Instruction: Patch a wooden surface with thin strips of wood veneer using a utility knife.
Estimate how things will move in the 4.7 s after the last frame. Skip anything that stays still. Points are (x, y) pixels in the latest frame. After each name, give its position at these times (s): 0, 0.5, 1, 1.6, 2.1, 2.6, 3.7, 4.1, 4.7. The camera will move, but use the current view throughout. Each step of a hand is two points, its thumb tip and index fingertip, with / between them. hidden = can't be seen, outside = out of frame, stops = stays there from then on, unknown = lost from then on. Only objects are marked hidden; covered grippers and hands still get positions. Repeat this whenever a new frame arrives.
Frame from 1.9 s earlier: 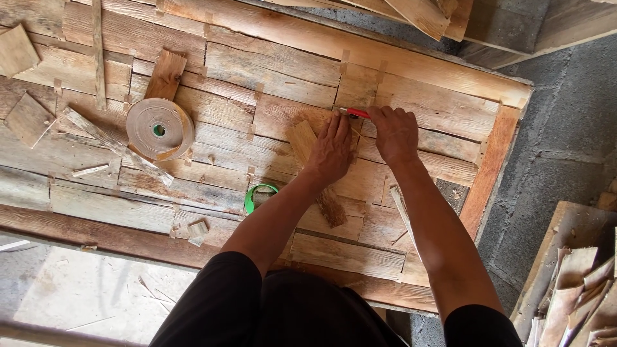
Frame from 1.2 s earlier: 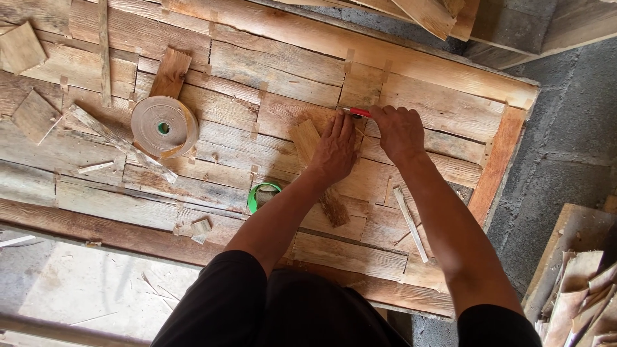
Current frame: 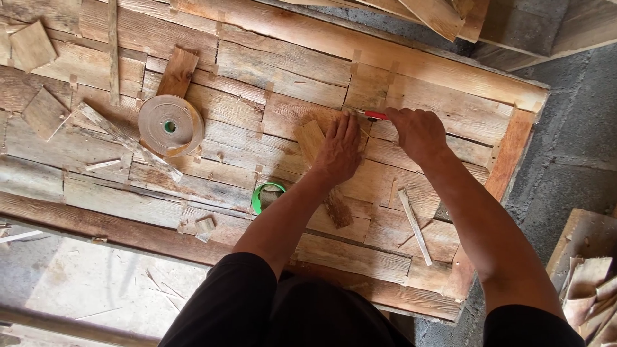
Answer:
red utility knife: (374, 115) (382, 115) (394, 121) (392, 125) (411, 105) (376, 109) (368, 113) (364, 111) (377, 117)
right hand: (403, 131)/(389, 112) (411, 130)/(395, 112) (425, 134)/(410, 119) (418, 137)/(407, 116) (419, 116)/(415, 106) (381, 117)/(382, 105) (381, 121)/(376, 112) (379, 119)/(375, 113) (398, 136)/(387, 115)

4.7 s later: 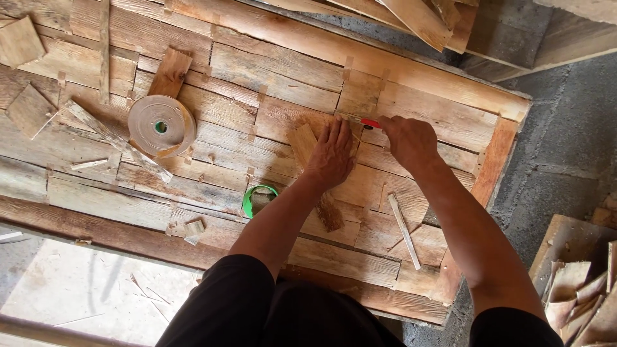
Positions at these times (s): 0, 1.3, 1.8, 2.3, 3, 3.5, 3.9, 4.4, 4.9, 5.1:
red utility knife: (370, 122) (378, 111) (347, 104) (345, 101) (353, 104) (429, 119) (379, 89) (387, 84) stops
thin veneer sliver: hidden hidden hidden hidden (354, 133) (395, 131) (430, 130) stops
right hand: (391, 141)/(380, 121) (380, 119)/(384, 112) (358, 119)/(360, 110) (357, 115)/(357, 106) (350, 117)/(359, 107) (427, 133)/(434, 117) (383, 100)/(384, 88) (404, 93)/(400, 80) stops

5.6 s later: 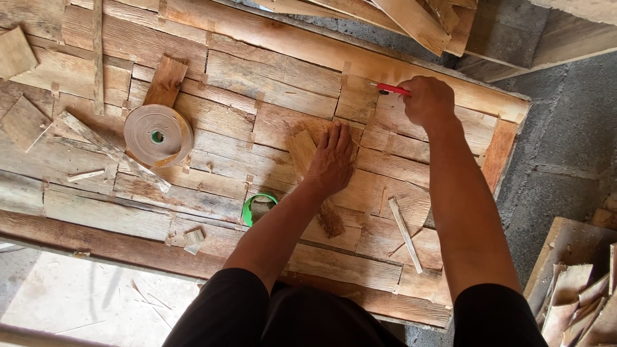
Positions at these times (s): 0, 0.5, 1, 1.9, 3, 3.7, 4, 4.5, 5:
red utility knife: (391, 89) (390, 96) (382, 93) (390, 83) (387, 87) (387, 92) (372, 93) (390, 107) (399, 247)
left hand: (354, 161)/(349, 133) (356, 162)/(349, 135) (349, 163)/(350, 136) (348, 165)/(350, 136) (349, 162)/(351, 133) (350, 156)/(350, 129) (351, 158)/(349, 130) (354, 154)/(352, 120) (353, 156)/(355, 119)
right hand: (404, 98)/(399, 91) (390, 110)/(391, 90) (397, 103)/(390, 88) (402, 92)/(392, 85) (400, 100)/(394, 94) (388, 107)/(388, 99) (363, 103)/(373, 95) (378, 114)/(392, 115) (392, 246)/(399, 246)

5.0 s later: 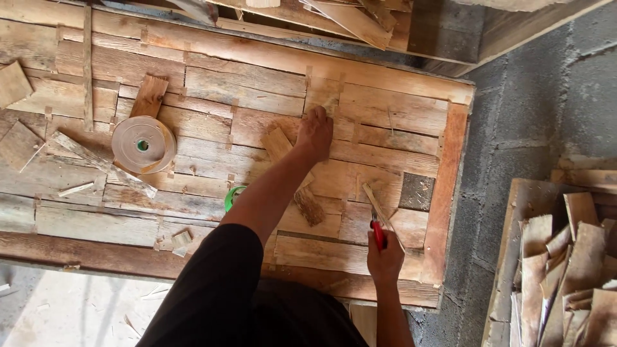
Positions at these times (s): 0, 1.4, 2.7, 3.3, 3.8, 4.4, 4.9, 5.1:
red utility knife: (378, 232) (333, 242) (268, 253) (218, 214) (223, 212) (245, 209) (234, 213) (230, 214)
roll of brown paper tape: (143, 146) (143, 146) (158, 142) (136, 156) (134, 160) (134, 160) (132, 159) (120, 166)
left hand: (322, 153)/(319, 120) (217, 280)/(215, 278) (186, 159)/(185, 159) (200, 214)/(203, 198) (203, 218)/(207, 202) (206, 205)/(209, 196) (206, 200)/(209, 199) (202, 203)/(203, 201)
right hand: (370, 232)/(378, 232) (328, 253)/(336, 240) (263, 267)/(265, 251) (222, 224)/(219, 211) (238, 226)/(227, 211) (251, 224)/(252, 212) (237, 226)/(240, 213) (232, 228)/(235, 214)

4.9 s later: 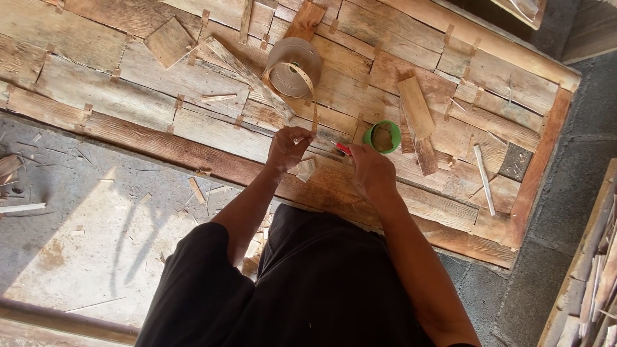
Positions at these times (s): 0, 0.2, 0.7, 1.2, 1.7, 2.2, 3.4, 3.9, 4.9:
red utility knife: (343, 148) (342, 148) (340, 147) (332, 145) (328, 154) (355, 173) (359, 184) stops
short piece of brown paper tape: hidden hidden hidden hidden hidden (306, 148) (352, 165) (363, 164) (362, 139)
left hand: (311, 137)/(313, 136) (314, 136)/(315, 134) (317, 143)/(320, 133) (317, 150)/(320, 129) (318, 153)/(319, 124) (310, 150)/(299, 129) (347, 155)/(345, 158) (358, 156)/(356, 146) (361, 137)/(339, 126)
right hand: (351, 158)/(352, 148) (350, 157)/(350, 147) (350, 156)/(349, 145) (346, 153)/(340, 141) (342, 166)/(338, 153) (357, 181)/(360, 176) (364, 170)/(367, 166) (369, 166)/(373, 161) (366, 139)/(376, 141)

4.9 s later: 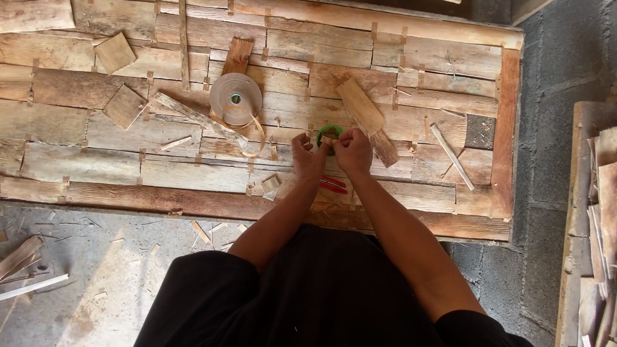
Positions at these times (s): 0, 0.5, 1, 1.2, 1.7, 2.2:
left hand: (328, 140)/(306, 135) (328, 140)/(305, 138) (327, 140)/(320, 139) stops
right hand: (331, 140)/(342, 140) (334, 143)/(342, 143) (340, 143)/(351, 141) (338, 143)/(349, 141) (344, 155)/(337, 138) (340, 152)/(342, 136)

